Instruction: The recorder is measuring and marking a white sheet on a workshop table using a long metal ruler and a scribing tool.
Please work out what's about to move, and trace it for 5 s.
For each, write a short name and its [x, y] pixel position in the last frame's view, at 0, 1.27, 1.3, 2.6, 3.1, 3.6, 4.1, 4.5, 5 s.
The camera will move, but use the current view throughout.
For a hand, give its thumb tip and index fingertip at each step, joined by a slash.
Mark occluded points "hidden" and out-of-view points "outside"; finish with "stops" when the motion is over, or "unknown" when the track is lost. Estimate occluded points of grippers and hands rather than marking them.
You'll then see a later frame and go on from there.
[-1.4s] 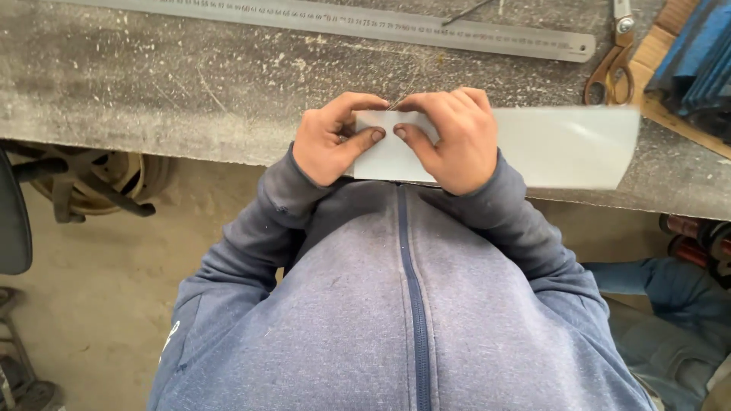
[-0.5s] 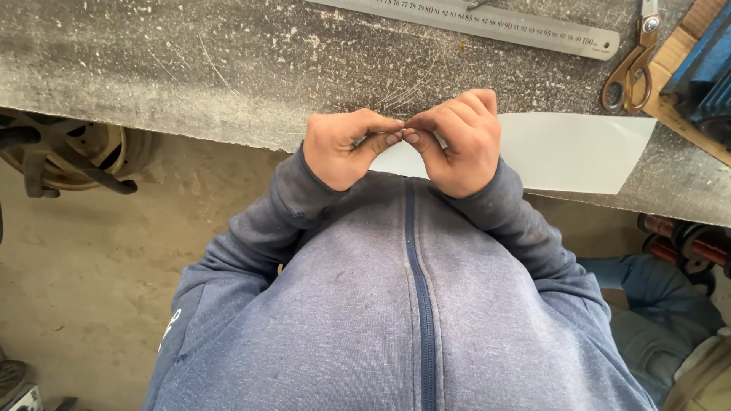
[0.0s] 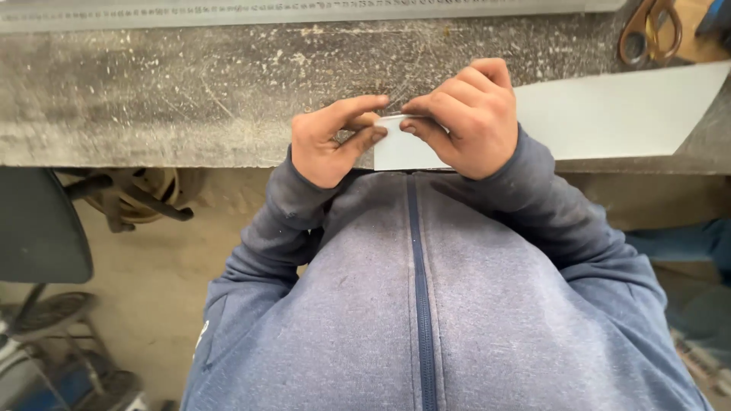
tapered white sheet strip: [537, 123] [513, 124] [511, 123] [514, 122] [463, 124] [455, 137] [406, 130] [414, 129] [382, 121]
left hand: [381, 133]/[381, 99] [376, 115]/[376, 91] [384, 119]/[384, 94] [384, 109]/[373, 105] [364, 123]/[364, 110] [372, 125]/[369, 118] [353, 117]/[351, 104] [380, 130]/[390, 120] [353, 112]/[352, 106]
right hand: [402, 122]/[410, 110] [404, 118]/[405, 103] [401, 119]/[402, 103] [393, 117]/[422, 110] [401, 124]/[399, 113] [389, 122]/[411, 118] [413, 118]/[419, 112] [408, 125]/[418, 124] [424, 106]/[432, 68]

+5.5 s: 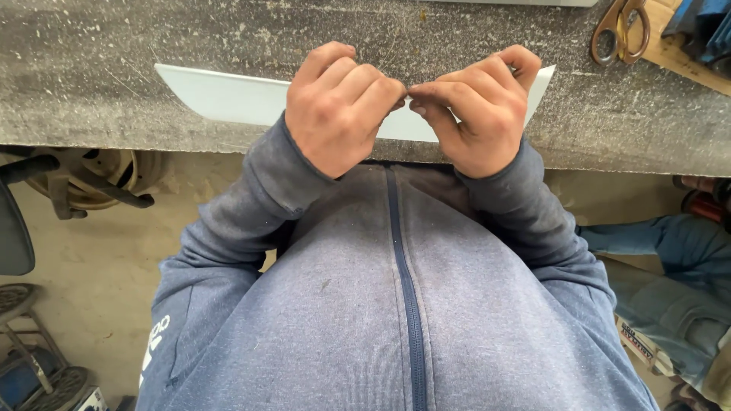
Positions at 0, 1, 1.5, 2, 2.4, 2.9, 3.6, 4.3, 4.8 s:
tapered white sheet strip: [360, 111] [337, 104] [319, 100] [307, 100] [299, 97] [269, 97] [268, 80] outside outside
left hand: [383, 95]/[395, 88] [414, 88]/[417, 76] [394, 101]/[394, 101] [422, 108]/[427, 94] [412, 107]/[412, 107] [398, 93]/[402, 83] [412, 94]/[416, 96] [236, 60]/[196, 14] outside
right hand: [419, 101]/[418, 91] [441, 95]/[442, 85] [424, 112]/[457, 99] [438, 117]/[444, 98] [431, 108]/[446, 101] [455, 105]/[454, 87] [442, 99]/[448, 91] outside outside

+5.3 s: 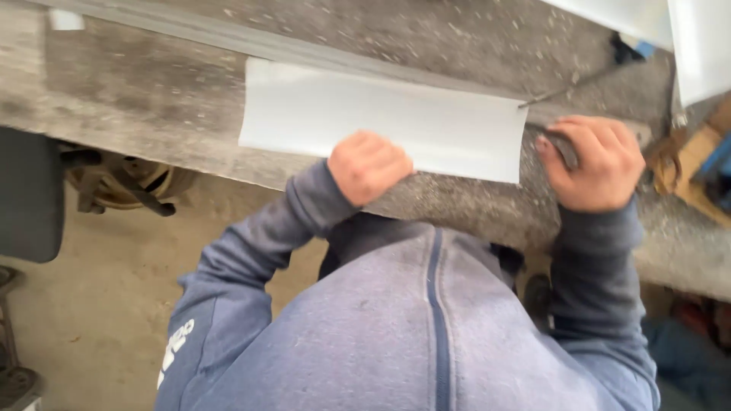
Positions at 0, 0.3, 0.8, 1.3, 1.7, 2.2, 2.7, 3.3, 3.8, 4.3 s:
wide white sheet strip: [383, 120] [387, 147] [379, 158] stops
long metal ruler: [308, 55] [308, 55] [383, 109] [352, 127] [344, 120] [368, 119] [386, 137] [357, 125] stops
left hand: [409, 171]/[403, 168] [411, 209]/[408, 179] [374, 182]/[366, 135] [364, 190]/[349, 140] [370, 187]/[341, 118] [379, 178]/[348, 111] [374, 179]/[342, 115] [375, 185]/[345, 125] [374, 191]/[346, 130] [375, 192]/[348, 131]
right hand: [548, 141]/[556, 136] [571, 152]/[609, 122] [570, 178]/[592, 151] [558, 194]/[575, 171] [481, 217]/[514, 174] [484, 203]/[519, 163] [486, 205]/[519, 167] [484, 221]/[521, 183] stops

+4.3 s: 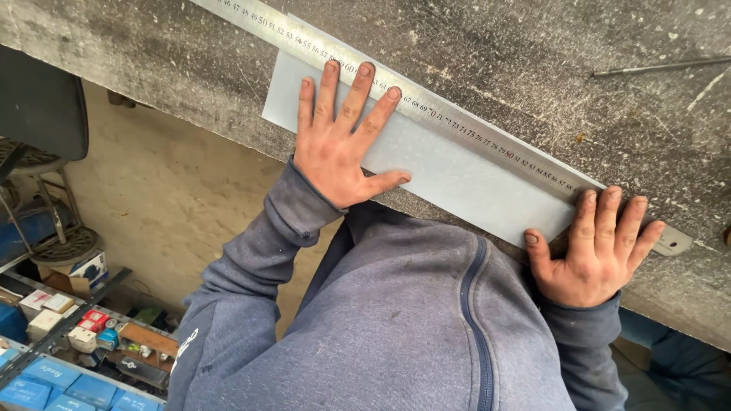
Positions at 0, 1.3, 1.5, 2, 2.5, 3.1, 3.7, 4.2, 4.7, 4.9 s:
long metal ruler: [411, 100] [460, 109] [467, 113] [461, 104] [417, 96] [418, 103] stops
thin metal scribing tool: [665, 66] [665, 66] [665, 66] [665, 66] [665, 66] [665, 66] [665, 66] [632, 77] [280, 100] [267, 103]
left hand: [413, 176]/[393, 92] [396, 160]/[371, 73] [393, 157]/[370, 70] [408, 155]/[386, 67] [413, 166]/[390, 85] [411, 163]/[387, 82] [407, 151]/[392, 81] [403, 147]/[384, 78] [375, 141]/[343, 82] [352, 129]/[323, 81]
right hand: [530, 230]/[589, 193] [529, 206]/[586, 170] [531, 213]/[587, 171] [534, 216]/[591, 173] [533, 226]/[587, 187] [529, 222]/[583, 184] [702, 125]/[715, 98] [679, 67]/[681, 66] [327, 91]/[330, 83] [322, 110]/[327, 99]

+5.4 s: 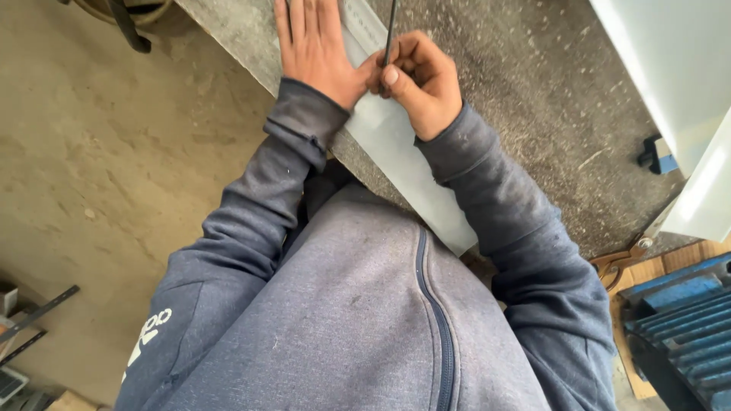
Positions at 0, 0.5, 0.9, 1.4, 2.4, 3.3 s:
long metal ruler: [365, 27] [365, 27] [418, 125] [413, 114] [428, 117] [398, 59]
thin metal scribing tool: [391, 32] [591, 199] [526, 290] [520, 283] [527, 279] hidden
left hand: [380, 50]/outside [401, 73]/outside [395, 80]/outside [410, 76]/outside [409, 79]/outside [396, 62]/outside
right hand: [390, 70]/[390, 63] [603, 201]/[629, 188] [527, 269]/[544, 271] [520, 262]/[532, 261] [532, 259]/[543, 256] outside

